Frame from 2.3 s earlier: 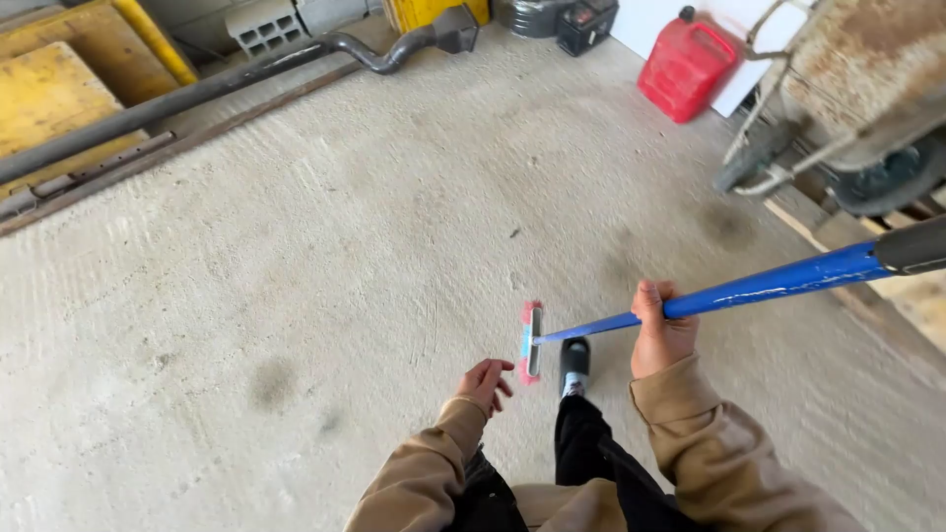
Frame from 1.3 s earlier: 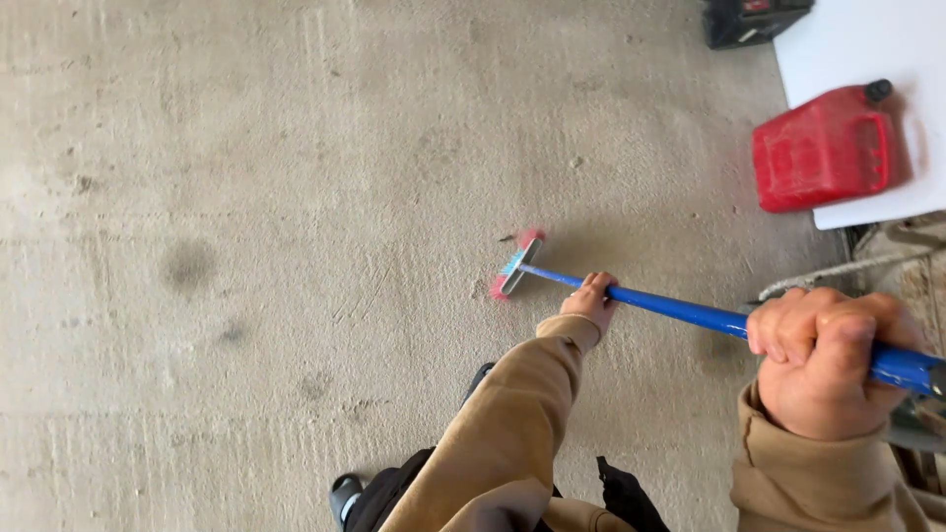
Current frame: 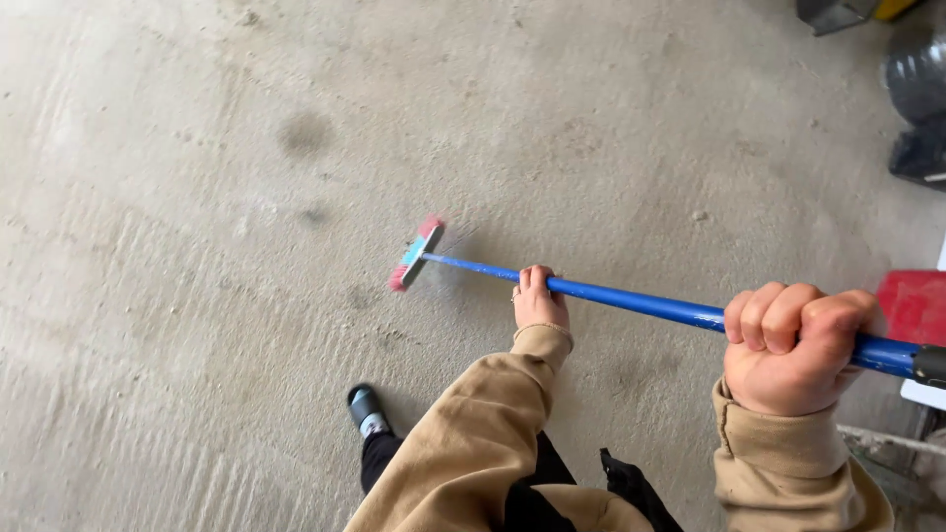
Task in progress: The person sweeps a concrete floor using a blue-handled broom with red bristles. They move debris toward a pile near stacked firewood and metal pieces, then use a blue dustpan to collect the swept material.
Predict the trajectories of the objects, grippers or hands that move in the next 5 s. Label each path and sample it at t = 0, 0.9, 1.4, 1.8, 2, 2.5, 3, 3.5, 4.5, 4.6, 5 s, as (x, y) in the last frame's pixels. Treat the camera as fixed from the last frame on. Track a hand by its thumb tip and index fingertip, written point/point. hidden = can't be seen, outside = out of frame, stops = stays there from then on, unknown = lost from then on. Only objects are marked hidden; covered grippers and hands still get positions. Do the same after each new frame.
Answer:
blue-handled broom with red bristles: (576, 290) (261, 324) (173, 330) (126, 288) (67, 300) (61, 229) outside outside outside outside outside
left hand: (554, 284)/(554, 279) (327, 283)/(320, 291) (297, 297)/(289, 290) (227, 259)/(216, 253) (187, 262)/(182, 267) (195, 217)/(183, 218) (78, 206)/(68, 209) (3, 295)/(0, 320) outside outside (43, 311)/(37, 328)
right hand: (847, 304)/(816, 336) (188, 369)/(228, 400) outside outside/(15, 335) outside outside outside outside outside outside outside

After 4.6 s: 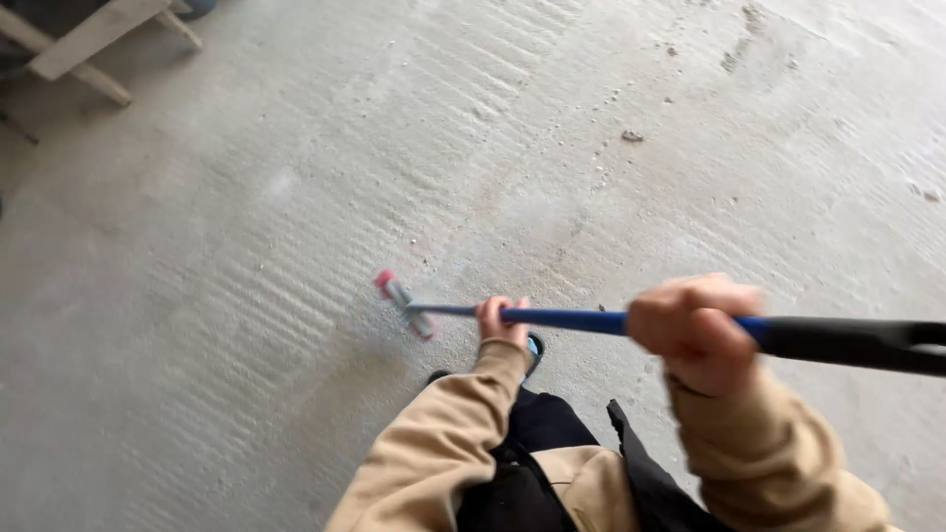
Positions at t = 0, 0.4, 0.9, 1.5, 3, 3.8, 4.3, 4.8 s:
blue-handled broom with red bristles: (541, 316) (491, 294) (426, 272) (394, 195) (232, 86) outside outside outside
left hand: (526, 303)/(511, 313) (501, 283)/(485, 286) (443, 271)/(442, 276) (455, 197)/(449, 197) (302, 134)/(292, 142) (328, 5)/(315, 10) (387, 5)/(369, 0) outside
right hand: (682, 310)/(694, 349) (519, 284)/(536, 320) (470, 233)/(495, 265) (233, 196)/(312, 246) outside outside outside outside

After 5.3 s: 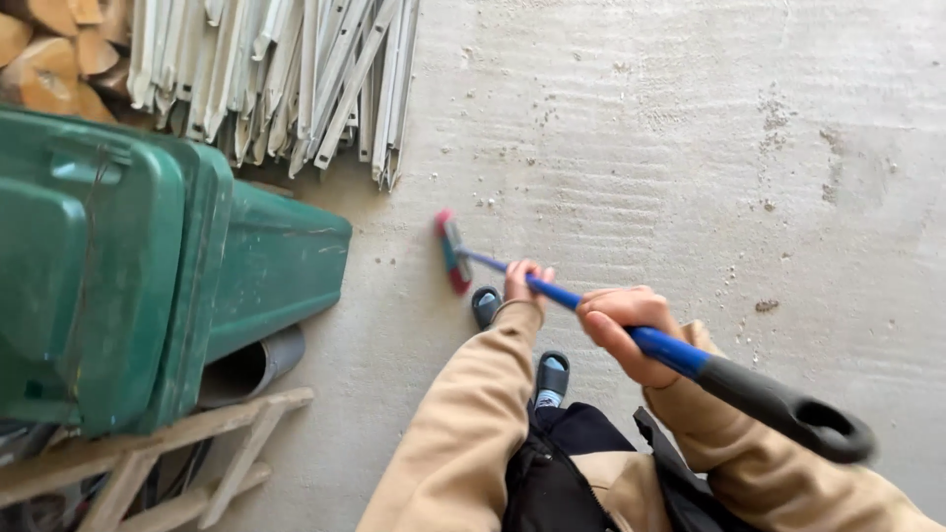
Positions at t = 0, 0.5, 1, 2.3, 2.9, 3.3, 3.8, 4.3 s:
blue-handled broom with red bristles: (556, 294) (514, 209) (512, 163) (597, 29) (670, 2) (645, 22) (683, 88) (625, 166)
left hand: (540, 263)/(528, 277) (519, 217)/(512, 223) (524, 163)/(508, 175) (549, 99)/(557, 91) (646, 78)/(647, 64) (612, 91)/(600, 96) (649, 163)/(648, 146) (590, 227)/(585, 218)
right hand: (586, 310)/(612, 353) (528, 153)/(562, 209) (471, 111)/(509, 164) outside outside outside outside/(735, 31) (764, 88)/(679, 111)

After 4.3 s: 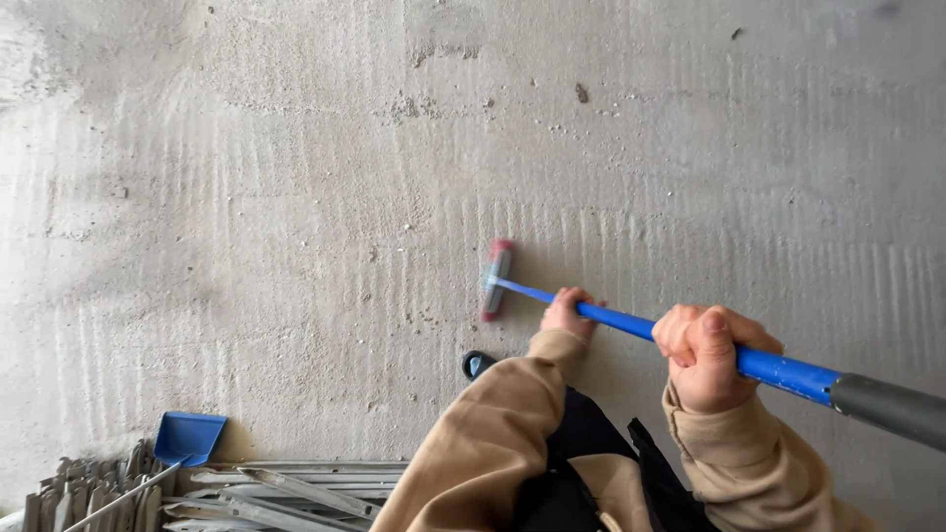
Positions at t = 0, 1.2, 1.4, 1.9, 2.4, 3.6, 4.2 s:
blue-handled broom with red bristles: (606, 316) (655, 311) (690, 298) (837, 300) (863, 184) (776, 58) outside
left hand: (604, 304)/(592, 308) (620, 298)/(604, 300) (652, 290)/(633, 292) (770, 309)/(771, 299) (805, 232)/(800, 222) (711, 107)/(698, 108) (885, 44)/(862, 59)
right hand: (715, 314)/(698, 359) (808, 312)/(781, 363) (904, 312)/(870, 363) outside outside outside outside

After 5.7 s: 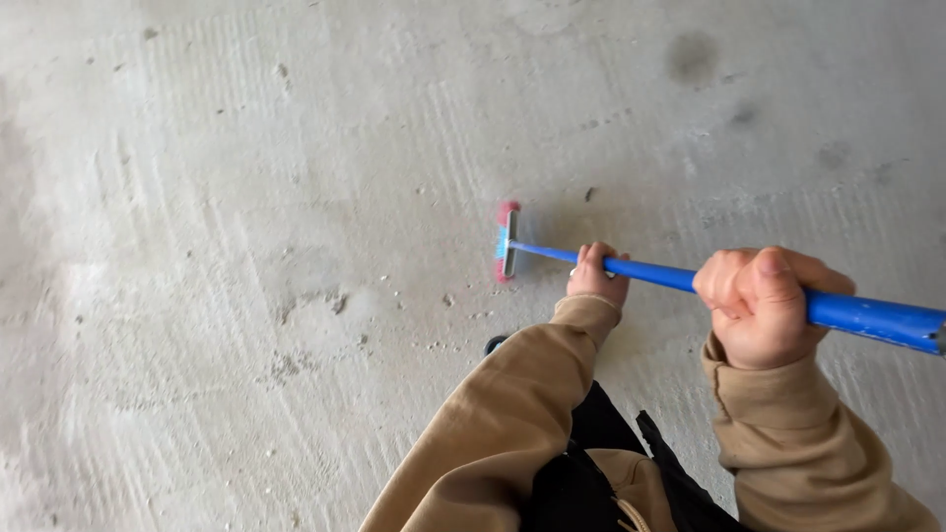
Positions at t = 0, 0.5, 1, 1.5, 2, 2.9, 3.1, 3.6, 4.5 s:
blue-handled broom with red bristles: (639, 270) (753, 187) (672, 147) (700, 111) (559, 147) (362, 212) (352, 207) (285, 245) (243, 150)
left hand: (625, 259)/(615, 262) (732, 212)/(725, 203) (633, 170)/(626, 178) (684, 141)/(679, 139) (550, 159)/(549, 170) (385, 208)/(390, 219) (392, 196)/(404, 213) (312, 237)/(319, 250) (280, 172)/(285, 185)
right hand: (768, 253)/(760, 312) (874, 95)/(864, 170) (883, 1)/(884, 54) outside/(844, 21) outside/(695, 40) (323, 125)/(366, 159) (223, 135)/(300, 172) (206, 173)/(269, 202) (149, 43)/(214, 69)

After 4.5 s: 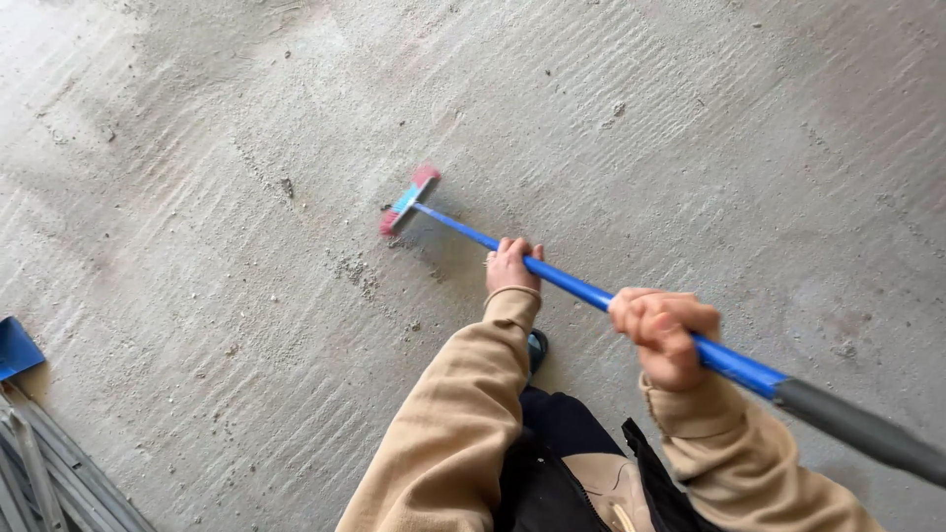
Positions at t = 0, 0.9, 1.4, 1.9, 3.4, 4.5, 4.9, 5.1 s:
blue-handled broom with red bristles: (559, 278) (562, 156) (703, 147) (721, 74) outside outside outside outside
left hand: (540, 249)/(530, 258) (552, 157)/(541, 171) (698, 179)/(681, 191) (668, 98)/(655, 111) outside outside outside outside
right hand: (660, 321)/(657, 351) (664, 120)/(665, 170) (825, 25)/(814, 71) outside/(917, 54) outside outside outside outside

